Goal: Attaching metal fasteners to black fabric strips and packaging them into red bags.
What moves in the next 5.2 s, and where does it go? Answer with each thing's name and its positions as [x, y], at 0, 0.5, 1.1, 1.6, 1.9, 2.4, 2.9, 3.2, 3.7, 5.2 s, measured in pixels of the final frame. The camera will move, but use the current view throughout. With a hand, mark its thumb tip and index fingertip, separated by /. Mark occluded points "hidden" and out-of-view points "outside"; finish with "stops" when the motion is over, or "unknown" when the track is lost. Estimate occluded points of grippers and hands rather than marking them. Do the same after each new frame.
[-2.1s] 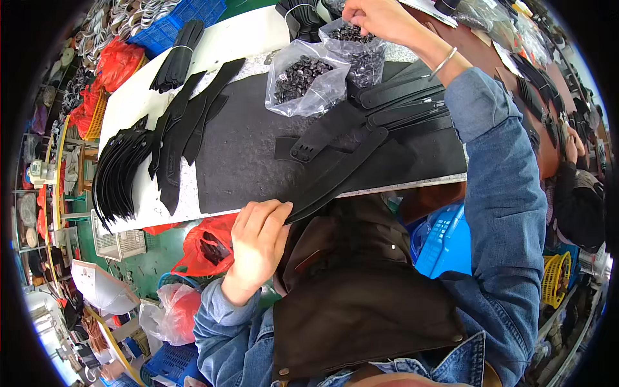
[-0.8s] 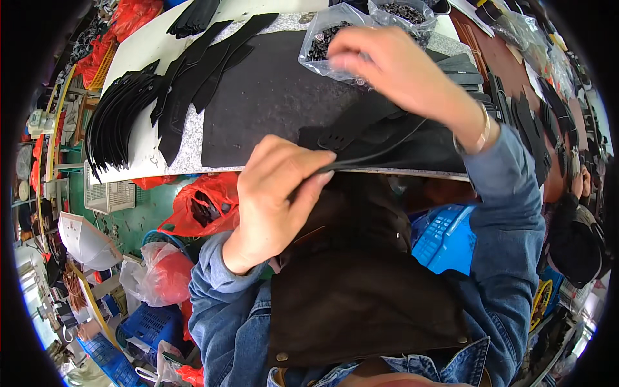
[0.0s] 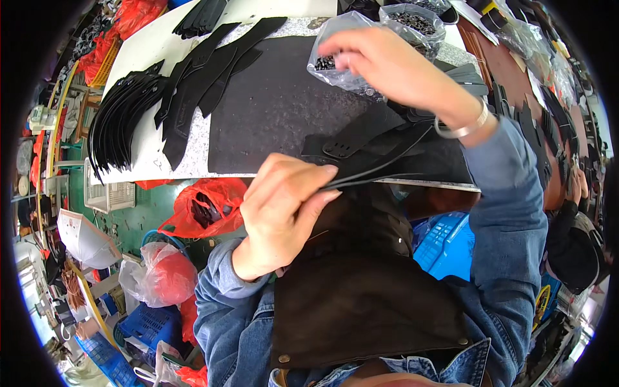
black fabric strip assembly: [358, 169] [341, 194] [314, 174] [317, 169] [321, 175] [321, 173] [331, 173] [333, 176] [327, 169] [308, 181]
left hand: [334, 192]/[332, 173] [344, 198]/[334, 188] [295, 181]/[278, 167] [312, 167]/[300, 154] [322, 175]/[312, 166] [325, 173]/[313, 165] [332, 168]/[321, 164] [337, 185]/[315, 176] [333, 179]/[309, 172] [325, 179]/[311, 167]
right hand: [340, 56]/[327, 53] [337, 178]/[343, 171] [349, 188]/[365, 170] [381, 70]/[377, 57] [408, 24]/[395, 16] [411, 6]/[410, 9] [369, 152]/[368, 143] [368, 166]/[388, 160] [355, 160]/[369, 146] [327, 82]/[313, 72]

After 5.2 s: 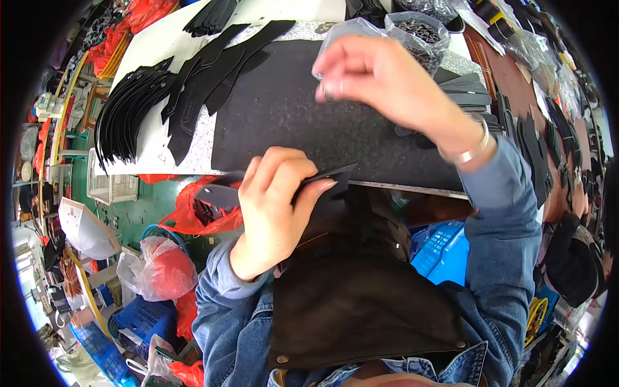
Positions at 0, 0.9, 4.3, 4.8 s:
black fabric strip assembly: [309, 182] [339, 197] hidden hidden
black fabric strip assembly: [188, 97] [188, 97] [355, 151] [342, 166]
left hand: [326, 181]/[313, 169] [349, 205]/[339, 188] [289, 197]/[304, 170] [305, 182]/[306, 170]
right hand: [333, 86]/[320, 76] [348, 181]/[350, 177] [420, 36]/[424, 35] [399, 92]/[398, 91]

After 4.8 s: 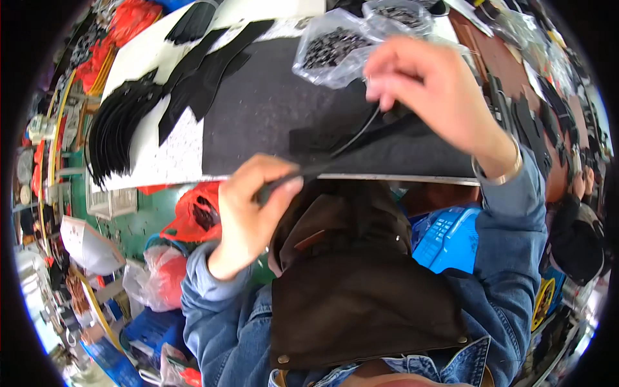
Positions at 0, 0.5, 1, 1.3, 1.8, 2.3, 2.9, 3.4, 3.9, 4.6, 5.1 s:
black fabric strip assembly: [324, 163] [314, 172] [305, 185] [333, 169] [338, 159] [320, 182] [304, 195] [318, 165] [302, 177] [302, 162] [302, 170]
left hand: [291, 182]/[290, 170] [308, 188]/[301, 170] [324, 196]/[309, 172] [306, 196]/[300, 177] [308, 198]/[307, 177] [308, 187]/[305, 182] [309, 196]/[295, 186] [281, 175]/[249, 127] [302, 178]/[286, 167] [312, 161]/[296, 155] [317, 170]/[301, 158]
right hand: [376, 80]/[374, 78] [327, 176]/[337, 159] [320, 186]/[326, 175] [335, 41]/[338, 36] [326, 30]/[316, 23] [305, 162]/[302, 161] [310, 220]/[306, 175] [357, 170]/[362, 157] [391, 20]/[385, 14] [371, 73]/[347, 65] [340, 159]/[328, 142]

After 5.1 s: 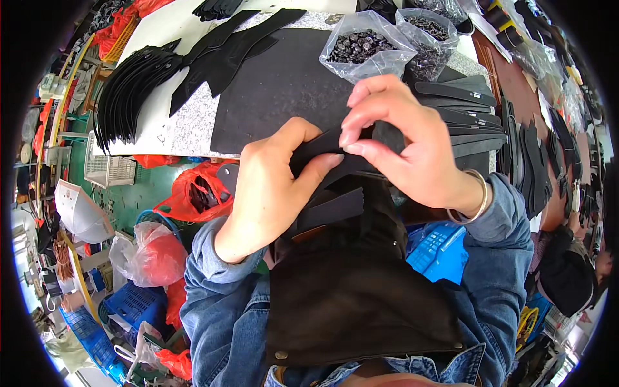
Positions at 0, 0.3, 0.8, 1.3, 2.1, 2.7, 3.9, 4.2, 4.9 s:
black fabric strip assembly: [317, 155] [319, 163] [317, 163] [312, 164] [344, 184] [319, 175] hidden hidden hidden
black fabric strip assembly: [221, 58] [221, 58] [221, 58] [221, 58] [221, 58] [221, 58] [228, 53] [241, 46] [362, 140]
left hand: [332, 158]/[318, 143] [332, 168]/[318, 155] [337, 164]/[318, 150] [327, 166]/[314, 152] [352, 197]/[337, 175] [338, 187]/[324, 169] [219, 62]/[198, 60] [235, 68]/[214, 67] [301, 151]/[291, 149]
right hand: [357, 149]/[350, 130] [360, 153]/[372, 141] [342, 132]/[348, 121] [352, 46]/[347, 40] [334, 165]/[356, 169] [331, 200]/[343, 153] [417, 122]/[409, 85] [478, 120]/[478, 101] [476, 160]/[482, 156]

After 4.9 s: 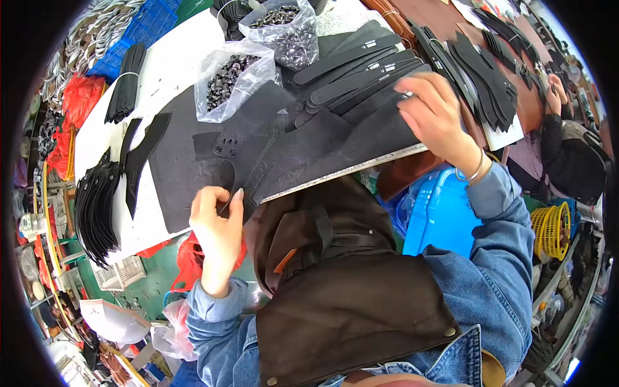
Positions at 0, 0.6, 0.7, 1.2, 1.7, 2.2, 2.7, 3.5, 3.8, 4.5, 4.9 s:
black fabric strip assembly: [285, 155] [256, 184] [265, 167] [272, 170] [230, 210] [219, 224] [261, 200] [270, 201] [244, 205] [223, 234] [212, 234]
left hand: [237, 196]/[226, 201] [240, 223]/[238, 205] [240, 223]/[240, 206] [241, 226]/[243, 209] [232, 217]/[228, 200] [243, 221]/[230, 198] [257, 237]/[243, 222] [262, 237]/[249, 221] [249, 224]/[229, 214] [244, 226]/[223, 224] [223, 230]/[199, 230]
right hand: [405, 109]/[405, 102] [270, 161]/[266, 153] [257, 67]/[255, 55] [279, 3]/[281, 1] [257, 199]/[253, 197] [238, 207]/[235, 188] [233, 80]/[227, 78] [236, 72]/[235, 69] [221, 140]/[211, 135] [246, 243]/[248, 213] [255, 219]/[253, 203]

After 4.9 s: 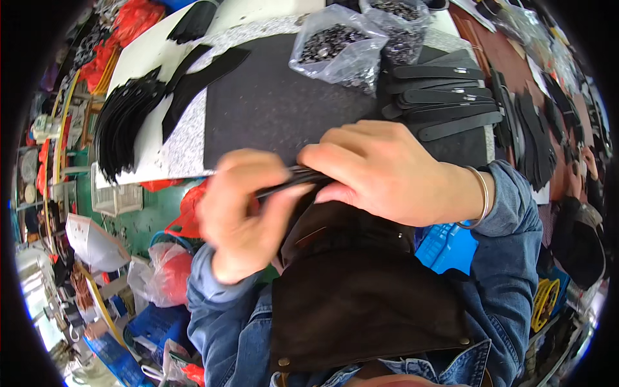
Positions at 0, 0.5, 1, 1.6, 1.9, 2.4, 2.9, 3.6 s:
black fabric strip assembly: [295, 179] [301, 160] [304, 150] [308, 160] [309, 157] [294, 174] [309, 171] [306, 193]
left hand: [290, 182]/[274, 170] [294, 154]/[286, 141] [293, 148]/[284, 141] [306, 176]/[286, 167] [306, 172]/[283, 163] [293, 165]/[284, 162] [318, 180]/[296, 166] [320, 198]/[304, 184]
right hand: [331, 181]/[341, 166] [369, 29]/[377, 26] [376, 22]/[377, 19] [349, 137]/[366, 126] [337, 141]/[354, 132] [335, 55]/[326, 49] [306, 154]/[308, 151] [324, 221]/[325, 184]

